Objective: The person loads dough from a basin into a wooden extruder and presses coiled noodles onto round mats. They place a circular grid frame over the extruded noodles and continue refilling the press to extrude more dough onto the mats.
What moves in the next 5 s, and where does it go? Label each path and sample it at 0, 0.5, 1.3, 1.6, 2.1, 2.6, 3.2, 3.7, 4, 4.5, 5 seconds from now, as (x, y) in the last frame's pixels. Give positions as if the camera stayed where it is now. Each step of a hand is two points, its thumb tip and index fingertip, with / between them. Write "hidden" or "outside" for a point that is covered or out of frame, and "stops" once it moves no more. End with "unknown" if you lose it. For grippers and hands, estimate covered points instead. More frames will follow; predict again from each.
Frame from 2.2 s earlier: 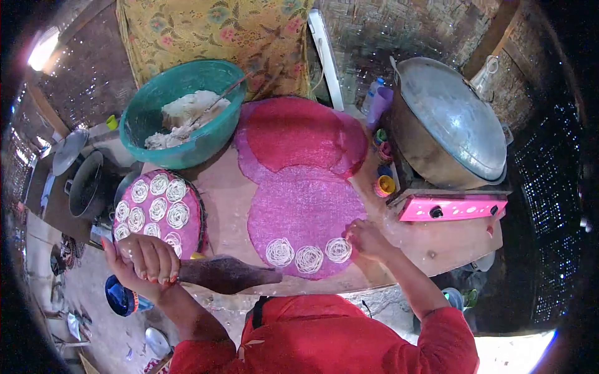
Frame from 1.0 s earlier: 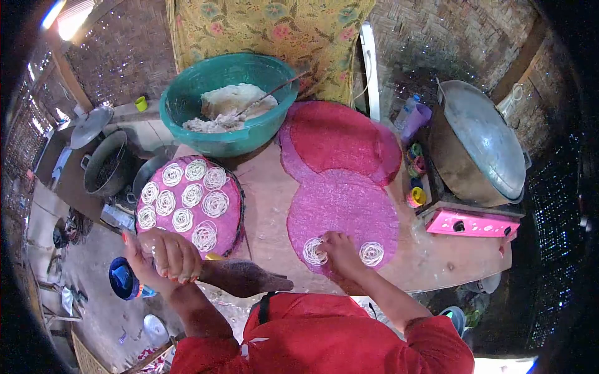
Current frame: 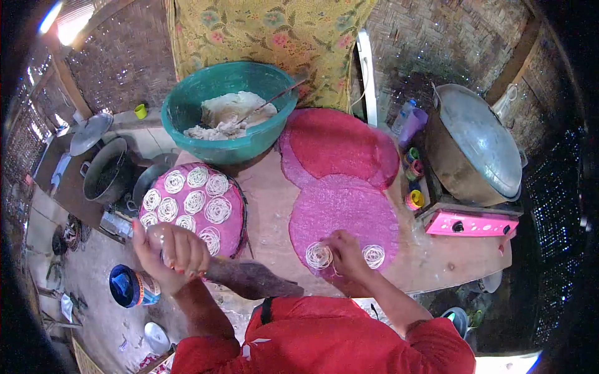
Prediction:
wooden press handle with white plunger: (249, 280) (291, 253) (346, 152) (220, 50) (191, 51) (197, 53) (178, 53) (156, 54) (160, 62) (149, 62) (153, 50)
wooden press handle with brass barrel: (257, 264) (283, 268) (221, 206) (114, 120) (166, 75) (200, 75) (224, 60) (236, 24) (225, 25) (210, 21) (215, 26)
wooden spatula stick: (269, 102) (269, 102) (269, 102) (269, 102) (273, 87) (258, 98) (284, 52) (309, 24) outside (281, 10) (300, 18)
left hand: (131, 217)/(165, 262) (321, 274)/(317, 256) (235, 215)/(231, 199) (138, 96)/(134, 81) (178, 66)/(173, 62) (203, 65)/(196, 65) (228, 63)/(219, 52) (246, 28)/(245, 17) (232, 24)/(225, 20) (216, 28)/(213, 15) (220, 28)/(216, 16)
right hand: (323, 260)/(321, 247) (338, 251)/(349, 247) (319, 38)/(325, 29) (300, 26)/(284, 32) (263, 92)/(257, 94) (235, 113)/(233, 112) (277, 42)/(274, 47) (270, 29)/(261, 18) outside (285, 1)/outside (254, 18)/(248, 15)

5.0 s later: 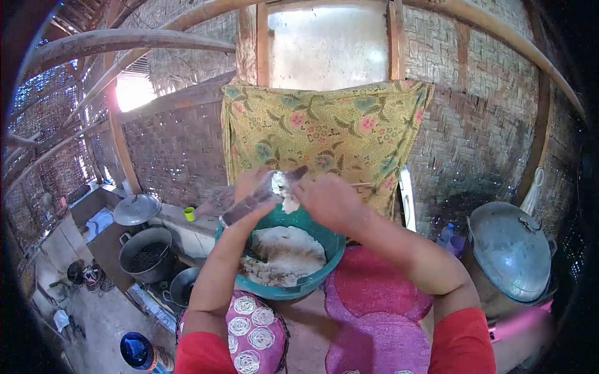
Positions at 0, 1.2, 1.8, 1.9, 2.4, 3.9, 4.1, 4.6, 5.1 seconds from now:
wooden press handle with white plunger: (215, 201) (363, 337) (441, 355) (444, 358) (484, 332) (452, 331) (446, 332) (455, 340) (444, 329)
wooden press handle with brass barrel: (273, 189) (279, 274) (408, 373) outside (457, 356) (442, 344) (436, 343) (443, 349) (434, 344)
wooden spatula stick: (351, 185) (328, 248) stops
left hand: (278, 192)/(275, 177) (301, 287)/(301, 279) outside outside (442, 278)/(467, 274) (402, 294)/(417, 296) (398, 288)/(414, 293) (414, 300)/(422, 305) (398, 299)/(403, 304)
right hand: (312, 199)/(307, 192) (389, 313)/(346, 329) outside/(452, 340) outside/(453, 344) (498, 341)/outside (472, 336)/(465, 357) (465, 339)/(457, 358) (479, 340)/(461, 358) (450, 346)/(433, 351)

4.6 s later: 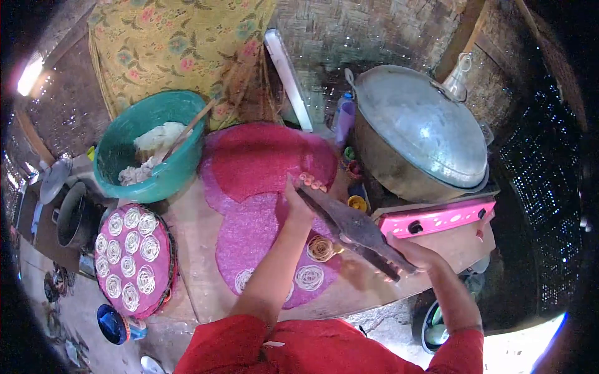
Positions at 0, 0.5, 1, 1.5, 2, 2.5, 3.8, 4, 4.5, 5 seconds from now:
wooden press handle with white plunger: (356, 227) (343, 212) (311, 204) (291, 226) (287, 229) (302, 225) (247, 235) (254, 238) (254, 240) (240, 237)
wooden press handle with brass barrel: (341, 239) (334, 232) (295, 221) (283, 244) (281, 246) (297, 243) (248, 252) (256, 257) (255, 256) (245, 253)
left hand: (291, 173)/(301, 179) (272, 173)/(278, 179) (227, 150)/(244, 160) (218, 184)/(232, 188) (208, 186)/(223, 192) (222, 185)/(236, 193) (173, 210)/(187, 215) (178, 214)/(190, 219) (176, 216)/(189, 222) (162, 210)/(171, 222)
right hand: (390, 231)/(373, 254) (354, 234)/(334, 241) (348, 210)/(333, 240) (322, 228)/(321, 258) (318, 232)/(323, 261) (331, 223)/(327, 246) (273, 235)/(295, 262) (275, 233)/(306, 261) (278, 237)/(309, 263) (263, 225)/(265, 259)

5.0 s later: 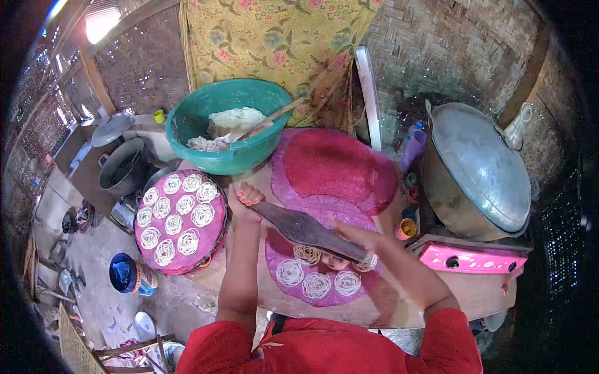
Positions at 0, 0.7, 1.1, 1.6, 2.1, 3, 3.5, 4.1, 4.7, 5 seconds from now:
wooden press handle with white plunger: (299, 227) (295, 226) (281, 274) (275, 285) (279, 289) (302, 294) (255, 238) (221, 71) (187, 70) (189, 75)
wooden press handle with brass barrel: (299, 243) hidden hidden (264, 263) (265, 268) (320, 315) (282, 267) (137, 117) (183, 89) (190, 94)
wooden spatula stick: (271, 118) (271, 118) (271, 118) (271, 118) (271, 118) (271, 118) (271, 118) (271, 118) (249, 107) (261, 113)
left hand: (231, 182)/(239, 195) (209, 168)/(217, 185) (174, 177)/(195, 216) (155, 193)/(184, 240) (158, 199)/(189, 246) (320, 326)/(316, 324) (284, 273)/(290, 258) (156, 112)/(160, 103) (186, 77)/(183, 79) (188, 83)/(187, 85)
right hand: (329, 219)/(320, 251) (306, 263)/(303, 257) (386, 249)/(380, 247) (378, 268)/(373, 261) (376, 271)/(372, 263) (338, 281)/(335, 286) (234, 218)/(205, 173) (285, 40)/(288, 40) (243, 106)/(242, 106) (236, 125)/(238, 123)

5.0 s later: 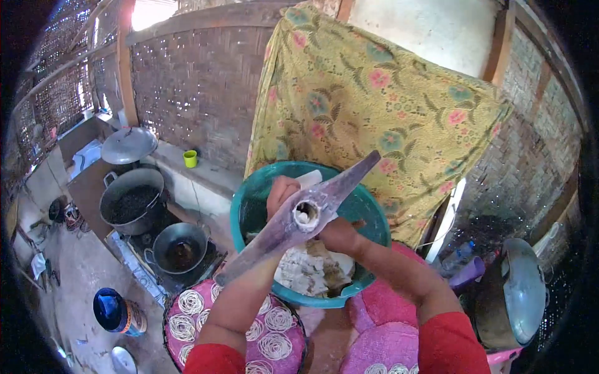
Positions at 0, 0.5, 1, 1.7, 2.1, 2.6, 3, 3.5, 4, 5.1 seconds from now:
wooden press handle with white plunger: (307, 180) (312, 190) hidden hidden hidden (391, 336) (461, 358) outside outside (392, 370)
wooden press handle with brass barrel: (306, 214) (316, 217) (358, 230) (364, 194) (346, 184) (286, 275) (365, 361) outside outside outside
wooden spatula stick: (351, 227) (345, 247) (399, 221) (428, 208) (419, 228) (348, 231) stops
left hand: (303, 193)/(300, 195) (322, 215)/(312, 202) (353, 237)/(348, 218) (372, 204)/(370, 193) (356, 195)/(356, 177) (316, 295)/(323, 278) (373, 360)/(375, 347) outside (416, 356)/(446, 342) (328, 324)/(342, 333)
right hand: (324, 240)/(324, 235) (346, 252)/(344, 248) (414, 238)/(409, 229) (446, 237)/(445, 214) (447, 265)/(449, 247) (416, 307)/(365, 320) (478, 355)/(452, 346) outside outside outside

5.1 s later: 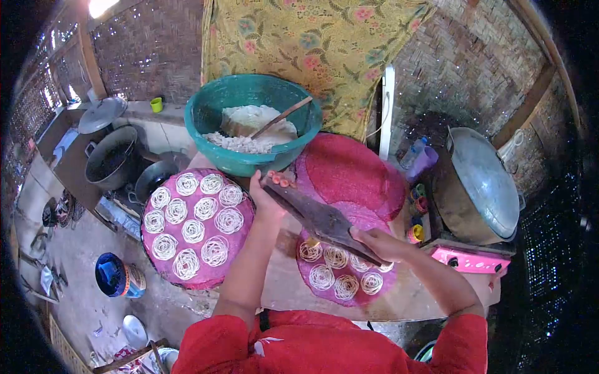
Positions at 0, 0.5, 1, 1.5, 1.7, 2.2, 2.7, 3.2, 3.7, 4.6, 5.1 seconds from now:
wooden press handle with white plunger: (328, 220) (338, 219) (347, 214) (350, 212) (358, 213) (411, 211) (409, 215) (408, 215) (423, 215) (423, 213) (391, 214)
wooden press handle with brass barrel: (316, 235) (328, 234) (331, 227) (334, 221) (341, 220) (399, 222) (400, 224) (401, 226) (414, 225) (413, 220) (383, 226)
left hand: (257, 171)/(269, 177) (276, 172)/(287, 177) (318, 216)/(325, 229) (313, 255)/(305, 236) (319, 233)/(311, 208) (370, 156)/(380, 168) (368, 166)/(379, 176) (370, 167)/(379, 176) (396, 198)/(398, 202) (392, 230)/(392, 217) (343, 165)/(359, 178)
right hand: (354, 231)/(361, 259) (364, 230)/(368, 253) (369, 229)/(367, 247) (370, 229)/(370, 245) (380, 231)/(378, 246) (430, 221)/(420, 244) (427, 221)/(425, 246) (427, 224)/(426, 247) (438, 230)/(430, 248) (438, 231)/(430, 246) (410, 221)/(408, 245)

